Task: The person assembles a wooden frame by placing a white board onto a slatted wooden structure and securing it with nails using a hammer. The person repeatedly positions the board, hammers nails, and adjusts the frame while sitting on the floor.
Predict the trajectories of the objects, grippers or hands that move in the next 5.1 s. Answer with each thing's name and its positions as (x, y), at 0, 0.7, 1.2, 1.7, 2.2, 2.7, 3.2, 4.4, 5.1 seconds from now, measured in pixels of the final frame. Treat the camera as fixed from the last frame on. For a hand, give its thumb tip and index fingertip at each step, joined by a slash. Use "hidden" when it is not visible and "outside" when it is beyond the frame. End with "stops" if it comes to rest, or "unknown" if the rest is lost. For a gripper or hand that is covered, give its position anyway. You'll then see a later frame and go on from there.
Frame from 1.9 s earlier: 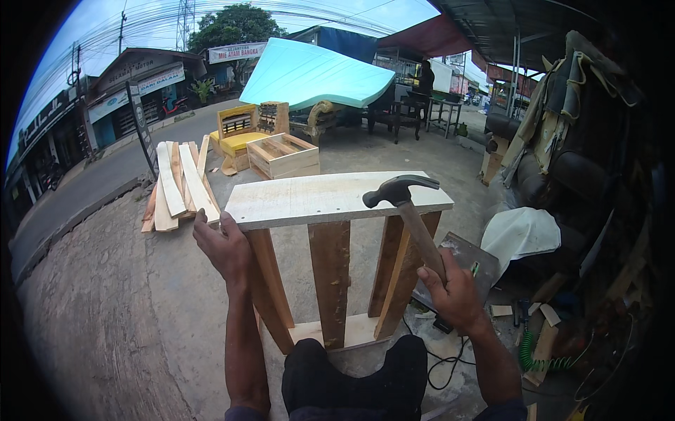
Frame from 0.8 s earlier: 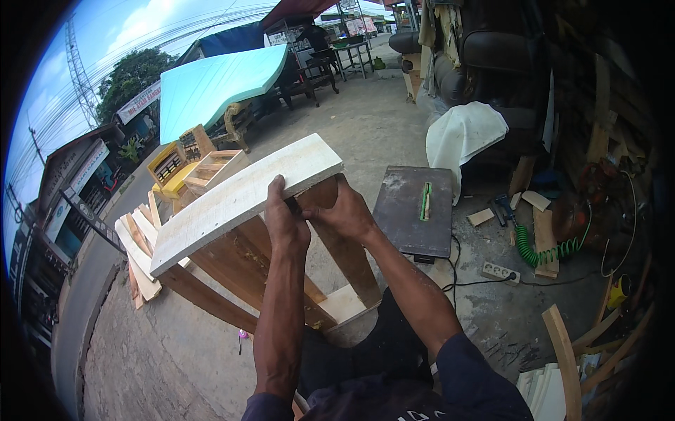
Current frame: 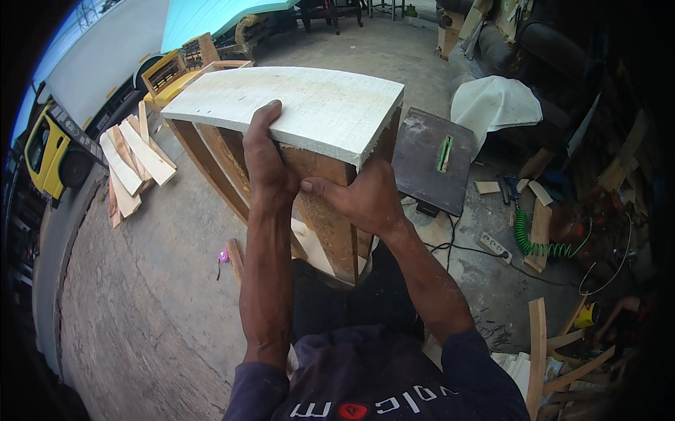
slatted wooden frame with white board: (280, 153) (260, 158) (279, 151) (275, 150) (268, 143) (253, 143) (254, 144) (262, 139) (265, 146)
wide brown wooden slat: (332, 221) (308, 229) (323, 249) (328, 234) (317, 232) (325, 228) (324, 226) (325, 225) (318, 229)
left hand: (274, 102)/(287, 97) (242, 109)/(258, 113) (231, 107)/(240, 109) (231, 102)/(240, 103) (261, 134)/(281, 134) (267, 157)/(302, 156) (266, 158)/(300, 153) (261, 138)/(288, 133) (264, 125)/(283, 127)
right hand: (305, 192)/(334, 136) (285, 203)/(287, 149) (324, 273)/(286, 201) (318, 243)/(299, 187) (307, 231)/(307, 194) (337, 154)/(314, 138) (334, 156)/(310, 135) (429, 300)/(442, 295) (431, 289)/(442, 286)

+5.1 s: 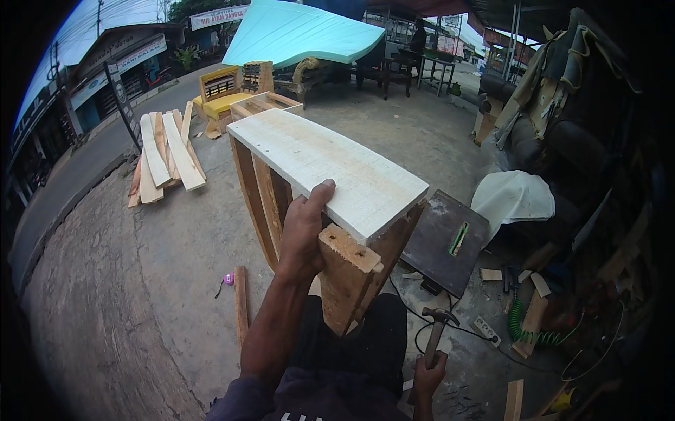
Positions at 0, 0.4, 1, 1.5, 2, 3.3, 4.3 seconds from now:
claw hammer: (435, 339) (418, 299) (379, 353) (383, 321) (404, 286) (401, 276) (400, 298)
slatted wooden frame with white board: (322, 200) (318, 196) (321, 200) (316, 189) (315, 182) (314, 182) (314, 188)
left hand: (329, 184)/(338, 187) (332, 184)/(342, 186) (344, 187)/(351, 187) (347, 182)/(352, 190) (348, 173)/(359, 185) (329, 152)/(343, 149) (326, 165)/(334, 164)
right hand: (420, 358)/(430, 357) (398, 328)/(410, 315) (397, 332)/(404, 327) (396, 322)/(405, 317) (397, 313)/(412, 297) (414, 307)/(428, 293) (383, 308)/(377, 310)

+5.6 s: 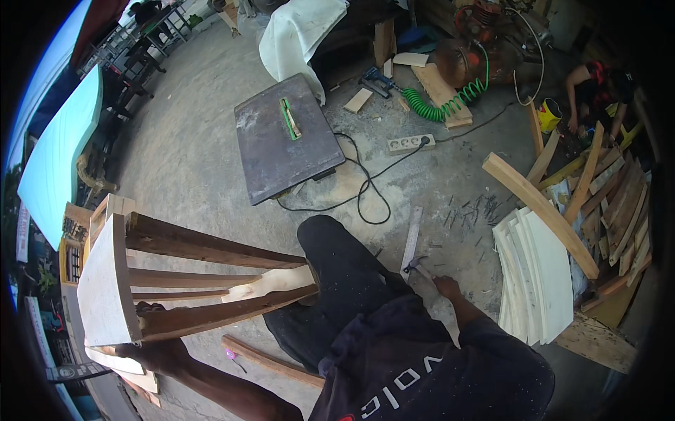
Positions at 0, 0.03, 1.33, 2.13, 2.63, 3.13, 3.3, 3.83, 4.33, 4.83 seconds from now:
claw hammer: (426, 275) (425, 274) hidden (265, 132) (51, 213) (223, 185) (274, 239) (265, 230) hidden (97, 215)
slatted wooden frame with white board: (169, 281) (170, 280) (140, 292) (140, 292) (140, 292) (140, 292) (143, 293) (142, 299) (142, 289) (138, 294)
wide brown wooden slat: (221, 314) (221, 314) (221, 314) (221, 314) (221, 314) (221, 314) (212, 307) (204, 320) stops
metal nail: hidden hidden (163, 360) (89, 326) (93, 329) (110, 339) stops
left hand: (114, 349)/(123, 310) (114, 348)/(123, 308) (203, 327)/(183, 317) (112, 293)/(118, 279) (120, 290)/(124, 281) (133, 340)/(130, 321) (143, 310)/(155, 276) (137, 327)/(139, 284) (139, 318)/(145, 276) (140, 316)/(149, 272)
right hand: (430, 282)/(437, 281) (433, 277)/(439, 276) (399, 247)/(404, 235) (302, 187)/(275, 130) (117, 231)/(56, 197) (252, 224)/(238, 180) (292, 259)/(282, 235) (287, 247)/(275, 226) (93, 185)/(70, 96) (120, 205)/(81, 148)

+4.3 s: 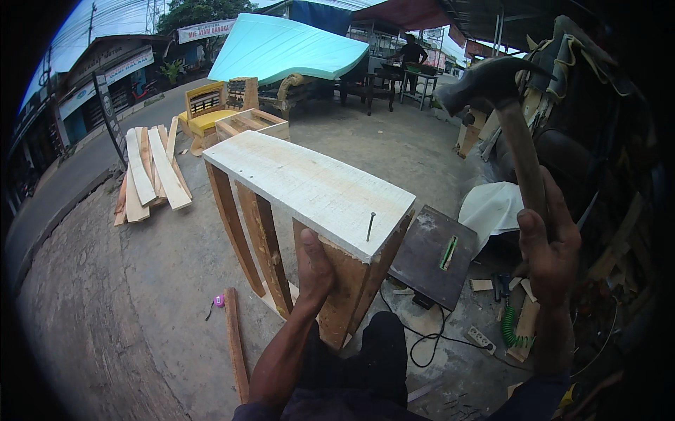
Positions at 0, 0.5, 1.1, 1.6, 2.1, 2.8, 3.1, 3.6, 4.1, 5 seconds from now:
claw hammer: (523, 158) (453, 206) (607, 165) (449, 318) (464, 336) (379, 300) (393, 304) (606, 234) (461, 254) (456, 264)
slatted wooden frame with white board: (306, 219) (303, 217) (300, 220) (307, 224) (292, 224) (300, 220) stops
wide brown wooden slat: (342, 293) (347, 292) (347, 288) (344, 292) (327, 297) (336, 294) (335, 295) (356, 284) stops
left hand: (302, 231)/(315, 218) (309, 234)/(326, 222) (312, 233)/(332, 234) (305, 231)/(318, 220) (283, 231)/(295, 223) (288, 227)/(297, 220) (292, 211)/(303, 203) (318, 196)/(329, 196) (331, 205)/(345, 211) (327, 204)/(334, 204)
right hand: (509, 226)/(520, 179) (498, 240)/(499, 195) (586, 210)/(585, 174) (434, 336)/(437, 317) (416, 338)/(418, 322) (383, 332)/(387, 321) (385, 327)/(391, 320) (565, 258)/(550, 241) (496, 270)/(511, 258) (476, 297)/(494, 295)

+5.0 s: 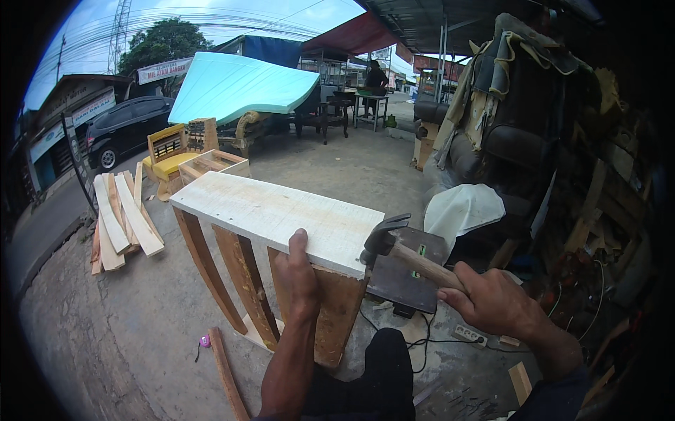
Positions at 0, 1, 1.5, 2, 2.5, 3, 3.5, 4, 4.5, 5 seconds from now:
claw hammer: (420, 263) outside outside (430, 386) (447, 341) (391, 165) (388, 175) (394, 310) (392, 267) (391, 159)
slatted wooden frame with white board: (276, 247) (264, 255) (258, 250) (258, 250) (258, 250) (258, 250) (255, 248) (260, 251) (265, 253) (269, 249)
metal nail: hidden hidden hidden (322, 226) (316, 198) (321, 203) (317, 210) stops
left hand: (294, 229)/(301, 229) (266, 224)/(268, 215) (389, 368)/(409, 348) (319, 239)/(314, 230) (316, 201)/(312, 201) (323, 209)/(314, 209) (338, 256)/(301, 202) (332, 271)/(309, 215) (336, 261)/(313, 211) (343, 267)/(318, 216)
right hand: (444, 289)/(463, 284) (444, 420)/outside (394, 361)/(398, 354) outside (440, 355)/(445, 348) (417, 216)/(409, 172) (420, 214)/(416, 182) (414, 279)/(410, 269) (415, 271)/(404, 246) (432, 174)/(438, 160)

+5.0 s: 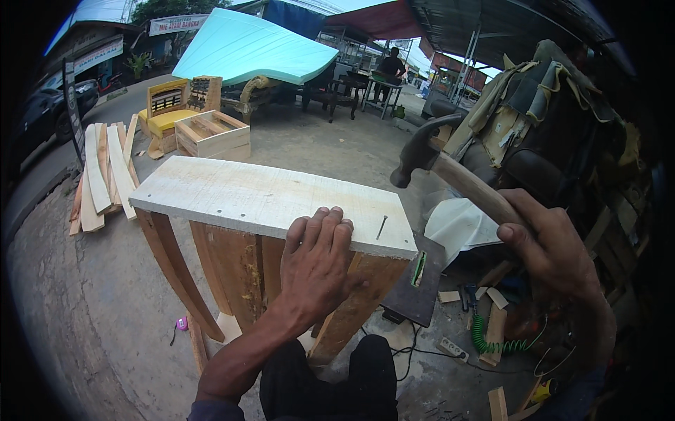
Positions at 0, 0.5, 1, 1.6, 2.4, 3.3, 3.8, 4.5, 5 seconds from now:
claw hammer: (469, 185) (547, 152) (450, 257) outside outside (400, 412) (418, 386) (446, 305) (485, 210)
slatted wooden frame with white board: (269, 242) (266, 247) (258, 243) (269, 256) (254, 243) stops
metal nail: hidden hidden hidden hidden hidden (372, 315) (363, 209) (389, 197) (374, 197)
left hand: (364, 284)/(348, 224) (359, 284)/(343, 226) (354, 280)/(334, 227) (333, 238)/(338, 207) (322, 337)/(329, 326) (374, 328)/(375, 316) (369, 201)/(359, 194) (378, 205)/(366, 201) (375, 211)/(365, 207)
right hand: (512, 218)/(508, 196) (549, 195)/(538, 181) (464, 297)/(473, 284) outside (427, 417)/(426, 420) outside (412, 399)/(415, 396) (436, 331)/(439, 319) (497, 245)/(499, 207)

